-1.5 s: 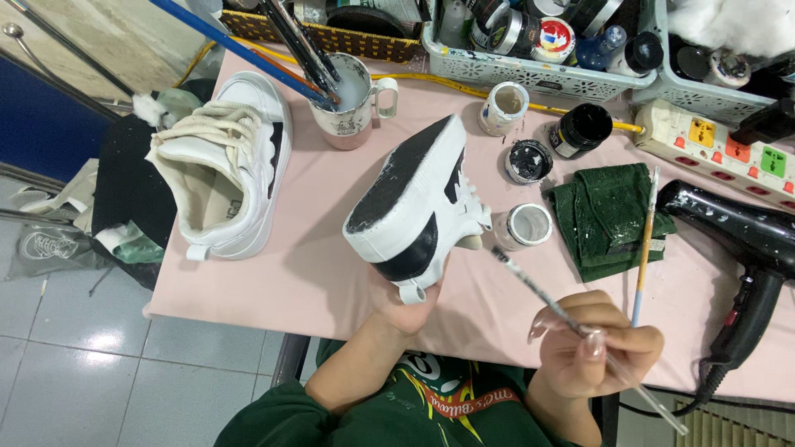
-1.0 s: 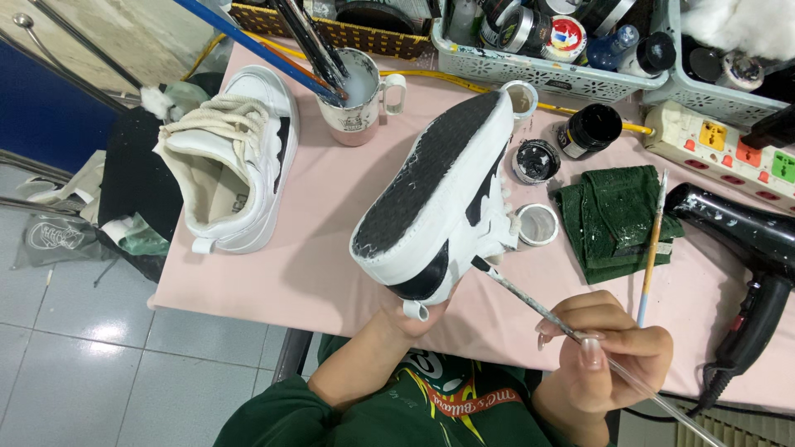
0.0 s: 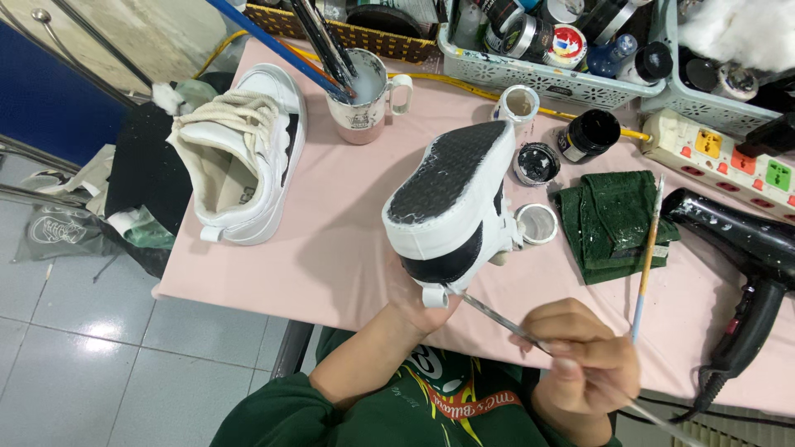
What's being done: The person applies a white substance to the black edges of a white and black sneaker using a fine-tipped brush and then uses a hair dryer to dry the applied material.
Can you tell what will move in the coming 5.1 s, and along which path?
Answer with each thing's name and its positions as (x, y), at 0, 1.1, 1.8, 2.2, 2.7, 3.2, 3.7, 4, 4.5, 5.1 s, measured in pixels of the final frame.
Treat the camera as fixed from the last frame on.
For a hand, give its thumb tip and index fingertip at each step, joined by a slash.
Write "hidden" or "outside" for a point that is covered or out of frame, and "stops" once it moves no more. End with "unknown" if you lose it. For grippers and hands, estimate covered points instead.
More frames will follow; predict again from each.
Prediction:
white sneaker with black heel panel and sole: (452, 209) (472, 237) (474, 245) (470, 244) (453, 240) (434, 234) (432, 246) (439, 251) (472, 267) (444, 226)
thin clear-handled paintbrush: (574, 366) outside outside hidden hidden hidden outside outside stops
black hair dryer: (750, 248) (750, 248) (750, 248) (750, 248) (750, 248) (750, 248) (750, 248) (750, 248) outside outside
left hand: (410, 218)/(457, 200) (415, 225)/(465, 198) (410, 245)/(458, 206) (407, 249)/(458, 206) (405, 263)/(458, 211) (396, 268)/(448, 212) (363, 262)/(418, 209) (365, 249)/(429, 210) (388, 251)/(460, 222) (467, 263)/(484, 255)
right hand: (568, 346)/(577, 344) (613, 407)/(625, 398) outside/(640, 434) outside/(672, 441) outside (734, 388)/(725, 389) (643, 269)/(638, 236) (716, 289)/(747, 273) (760, 294)/(765, 307) (760, 407)/outside

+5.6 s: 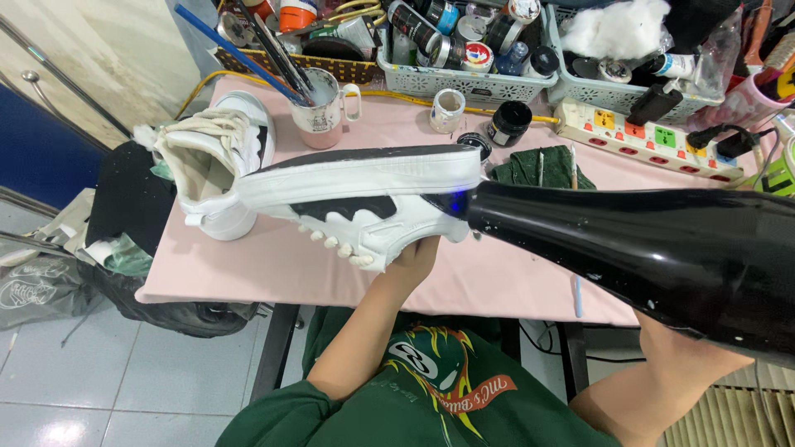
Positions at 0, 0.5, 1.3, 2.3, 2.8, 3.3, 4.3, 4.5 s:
white sneaker with black heel panel and sole: (366, 201) (366, 194) (381, 199) (396, 201) (394, 199) (396, 203) (366, 204) (349, 205)
black hair dryer: (665, 261) (662, 245) (633, 244) (635, 257) (640, 247) (641, 245) (638, 267) (631, 264)
left hand: (432, 225)/(438, 216) (413, 221)/(418, 214) (409, 225)/(400, 198) (374, 222)/(404, 208) (394, 223)/(395, 190) (377, 226)/(402, 205) (419, 239)/(426, 232) (420, 235)/(425, 229)
right hand: (633, 282)/(732, 264) (621, 275)/(674, 262) (605, 263)/(718, 255) (596, 270)/(722, 271) (618, 265)/(741, 280) (598, 260)/(641, 249) (637, 273)/(750, 272) (654, 267)/(775, 267)

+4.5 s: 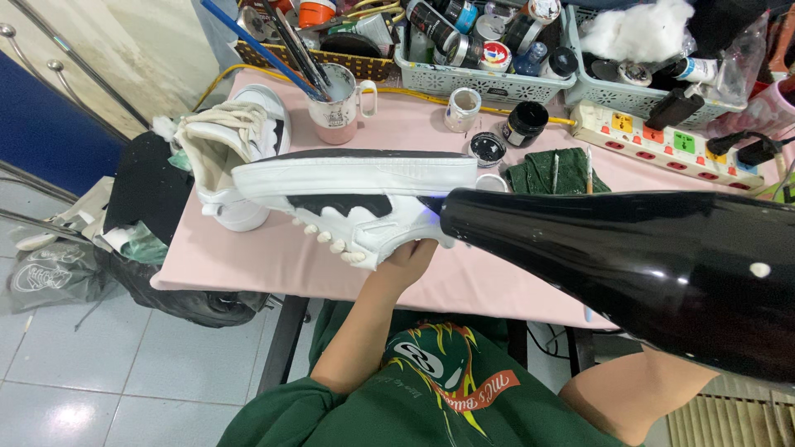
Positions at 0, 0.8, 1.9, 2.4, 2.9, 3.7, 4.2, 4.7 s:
white sneaker with black heel panel and sole: (363, 201) (365, 202) (411, 206) (421, 207) (397, 206) stops
wooden paintbrush with blue end: (590, 189) (590, 189) (590, 189) (590, 189) (590, 189) (643, 264) (654, 209) (553, 149)
black hair dryer: (646, 271) (650, 269) (701, 192) (666, 192) (663, 185) stops
left hand: (432, 234)/(437, 229) (425, 237)/(434, 229) (392, 226)/(411, 202) (377, 225)/(416, 189) (359, 227)/(390, 188) (357, 234)/(386, 196) stops
right hand: (669, 276)/(794, 279) (659, 279)/(762, 286) (659, 244)/(680, 249) (644, 217)/(673, 224) (605, 214)/(617, 211) (645, 259)/(621, 254) (561, 188)/(552, 196) (506, 175)/(513, 181)

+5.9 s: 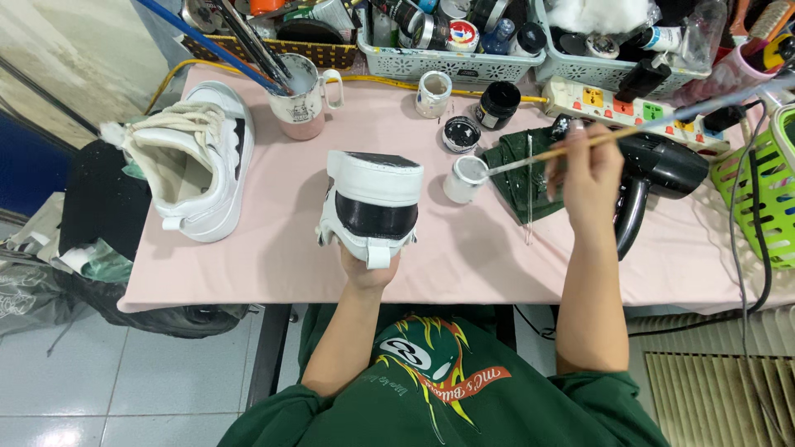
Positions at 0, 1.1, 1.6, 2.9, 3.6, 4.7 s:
wooden paintbrush with blue end: (627, 130) (535, 327) (505, 334) (505, 336) (505, 341) (487, 355)
right hand: (573, 129)/(565, 151) (559, 287)/(570, 298) (528, 291)/(550, 301) (530, 294)/(553, 305) (530, 298)/(554, 310) (506, 319)/(534, 320)

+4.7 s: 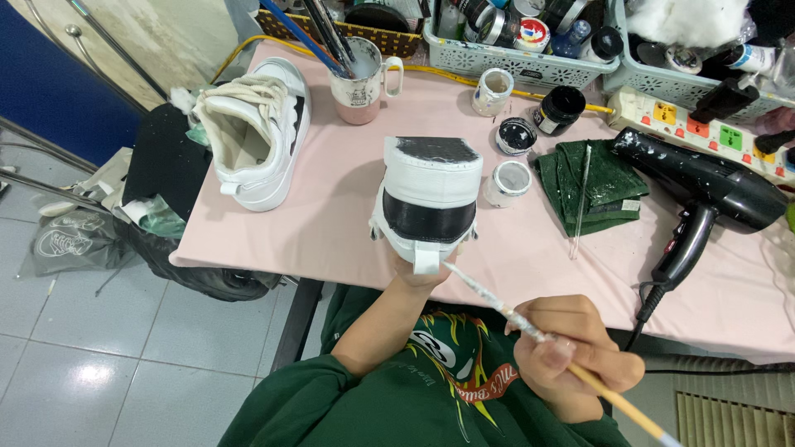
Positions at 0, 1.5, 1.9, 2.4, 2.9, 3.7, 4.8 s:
wooden paintbrush with blue end: (571, 364) (585, 355) (602, 359) (571, 379) (571, 384) (573, 370) (587, 387)
right hand: (553, 329)/(582, 334) (544, 308)/(577, 316) (550, 308)/(581, 315) (535, 339)/(563, 341) (529, 332)/(560, 350) (540, 327)/(559, 335) (545, 334)/(564, 345)

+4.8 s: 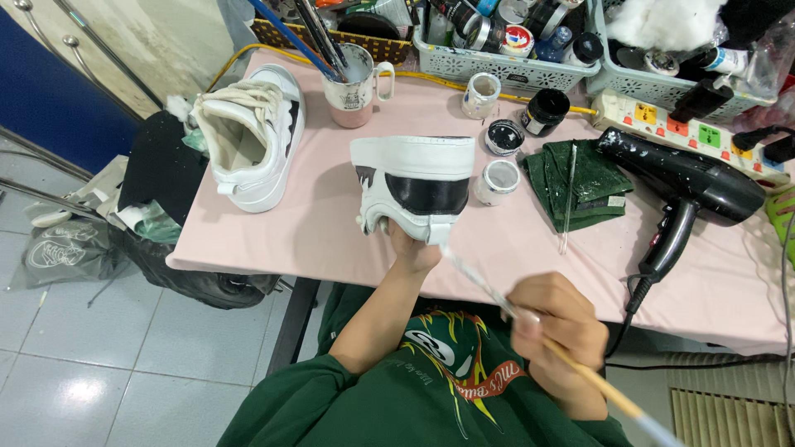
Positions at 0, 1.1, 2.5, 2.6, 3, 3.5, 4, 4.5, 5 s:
white sneaker with black heel panel and sole: (412, 187) (439, 190) (428, 194) (416, 192) (389, 193) (396, 194) (409, 200) stops
wooden paintbrush with blue end: (565, 355) (621, 318) (633, 329) (662, 288) (584, 175) (668, 192) (641, 267) (599, 297) (552, 337)
left hand: (407, 216)/(416, 185) (400, 202)/(441, 186) (371, 202)/(410, 174) (360, 205)/(399, 173) (331, 206)/(385, 171) (342, 211)/(381, 177) (353, 215)/(396, 183) stops
right hand: (525, 308)/(544, 320) (563, 270)/(577, 282) (597, 283)/(605, 281) (636, 237)/(645, 246) (527, 179)/(541, 182) (618, 164)/(620, 183) (618, 237)/(615, 256) (534, 243)/(552, 253) (501, 288)/(518, 297)

